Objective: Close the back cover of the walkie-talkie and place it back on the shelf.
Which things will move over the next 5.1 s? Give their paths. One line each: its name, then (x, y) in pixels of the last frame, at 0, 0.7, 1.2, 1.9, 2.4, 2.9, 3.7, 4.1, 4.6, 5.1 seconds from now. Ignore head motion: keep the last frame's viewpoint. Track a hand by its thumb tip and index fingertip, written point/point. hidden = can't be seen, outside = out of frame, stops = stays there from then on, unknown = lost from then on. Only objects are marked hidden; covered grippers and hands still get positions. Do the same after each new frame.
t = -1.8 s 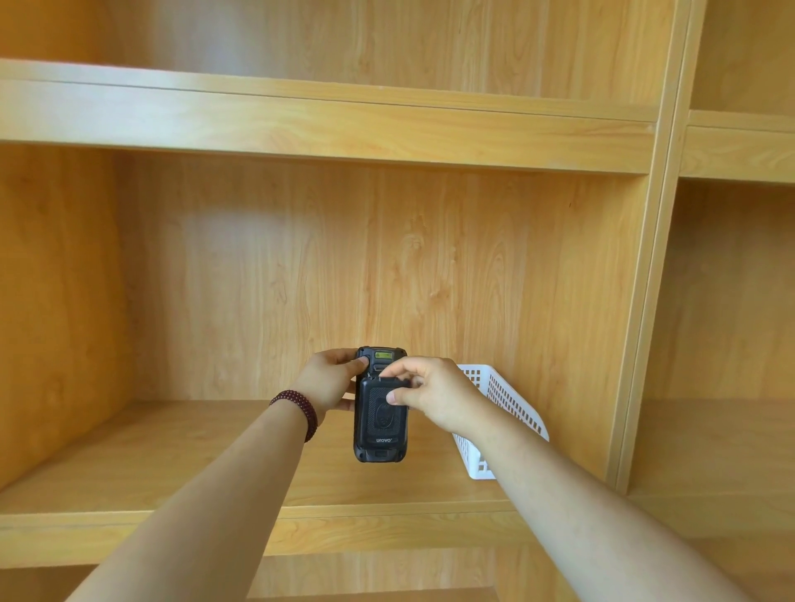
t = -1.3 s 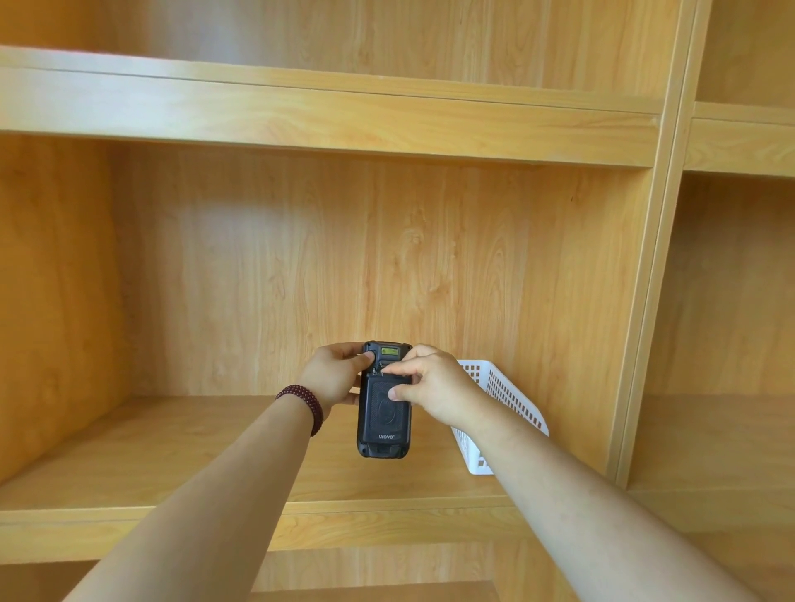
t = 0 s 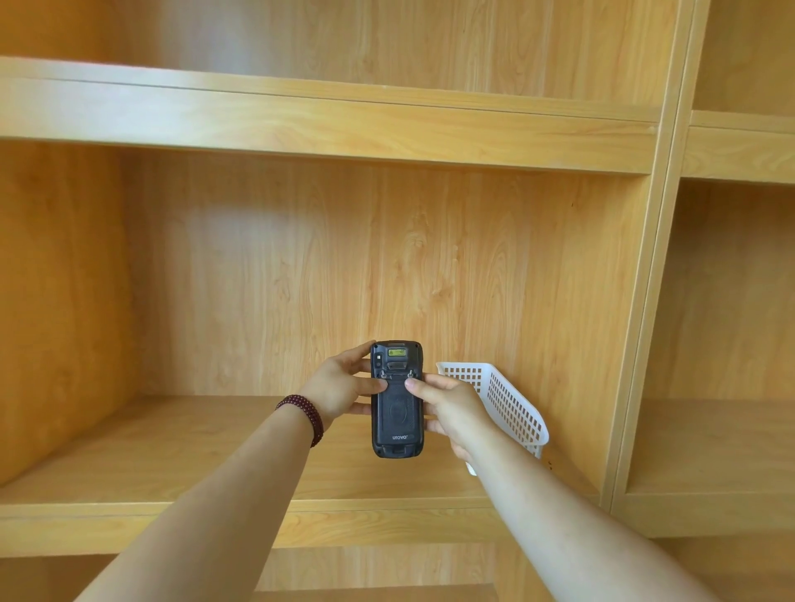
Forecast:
black walkie-talkie: (397, 400) (393, 397) (388, 395) (387, 393) (386, 395) (389, 395) (391, 396) (390, 391) stops
right hand: (404, 381)/(401, 378) (400, 380)/(397, 377) (396, 385)/(407, 355) (396, 380)/(404, 368) (394, 382)/(409, 358) (405, 380)/(407, 364) (406, 377)/(410, 367) (404, 375)/(408, 363) (402, 370)/(407, 368) (402, 373)/(404, 368)

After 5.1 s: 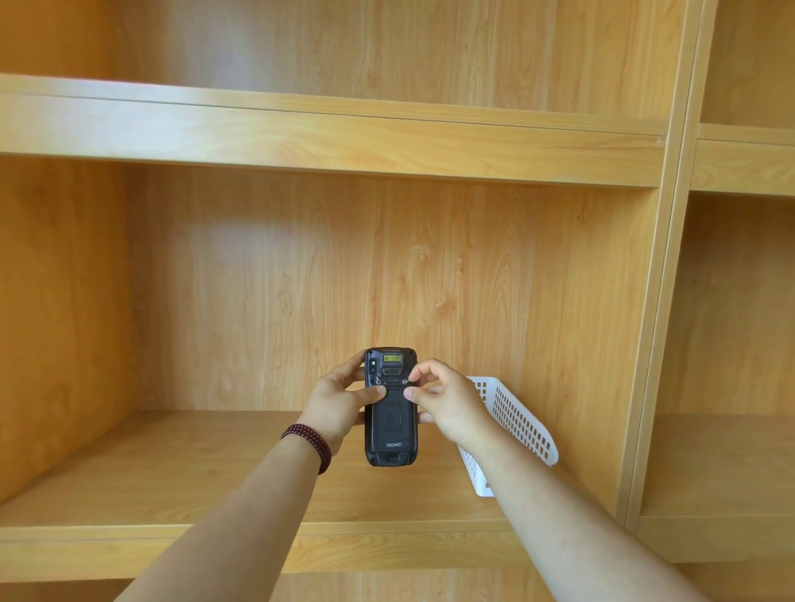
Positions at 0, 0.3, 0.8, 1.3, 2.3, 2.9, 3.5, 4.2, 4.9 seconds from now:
left hand: (385, 390)/(375, 352) (386, 391)/(374, 355) (382, 387)/(374, 348) (377, 390)/(370, 349) (383, 394)/(377, 383) (383, 393)/(379, 381) (380, 399)/(371, 388) (387, 393)/(377, 384) (389, 384)/(386, 359)
right hand: (406, 390)/(409, 384) (406, 389)/(409, 384) (395, 394)/(403, 378) (391, 401)/(385, 395) (397, 403)/(391, 396) (396, 402)/(390, 394) (393, 408)/(387, 401) (400, 401)/(395, 394) (404, 389)/(399, 383)

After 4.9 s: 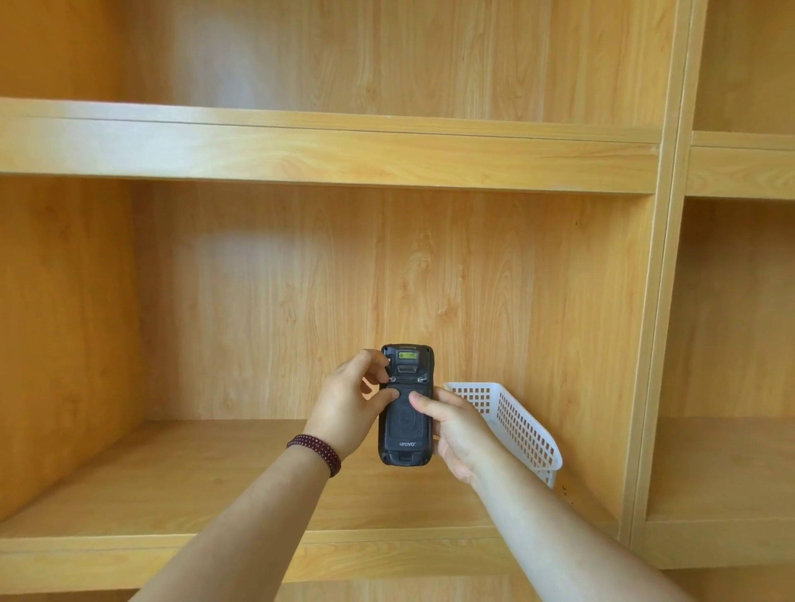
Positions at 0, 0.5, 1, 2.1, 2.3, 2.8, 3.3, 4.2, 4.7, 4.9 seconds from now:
black walkie-talkie: (406, 405) (404, 409) (397, 412) (392, 402) (389, 401) (388, 405) (388, 409) (385, 426) (385, 452) (385, 460)
left hand: (392, 392)/(388, 367) (390, 394)/(384, 368) (395, 393)/(385, 380) (388, 424)/(386, 400) (384, 429)/(382, 398) (380, 435)/(381, 403) (377, 398)/(376, 411) (381, 424)/(369, 420) (383, 443)/(371, 455) (380, 450)/(372, 461)
right hand: (407, 397)/(402, 391) (404, 402)/(398, 396) (399, 403)/(391, 395) (395, 402)/(386, 391) (389, 414)/(384, 390) (396, 445)/(391, 398) (394, 408)/(387, 400) (390, 427)/(387, 414) (387, 444)/(395, 448) (390, 449)/(402, 457)

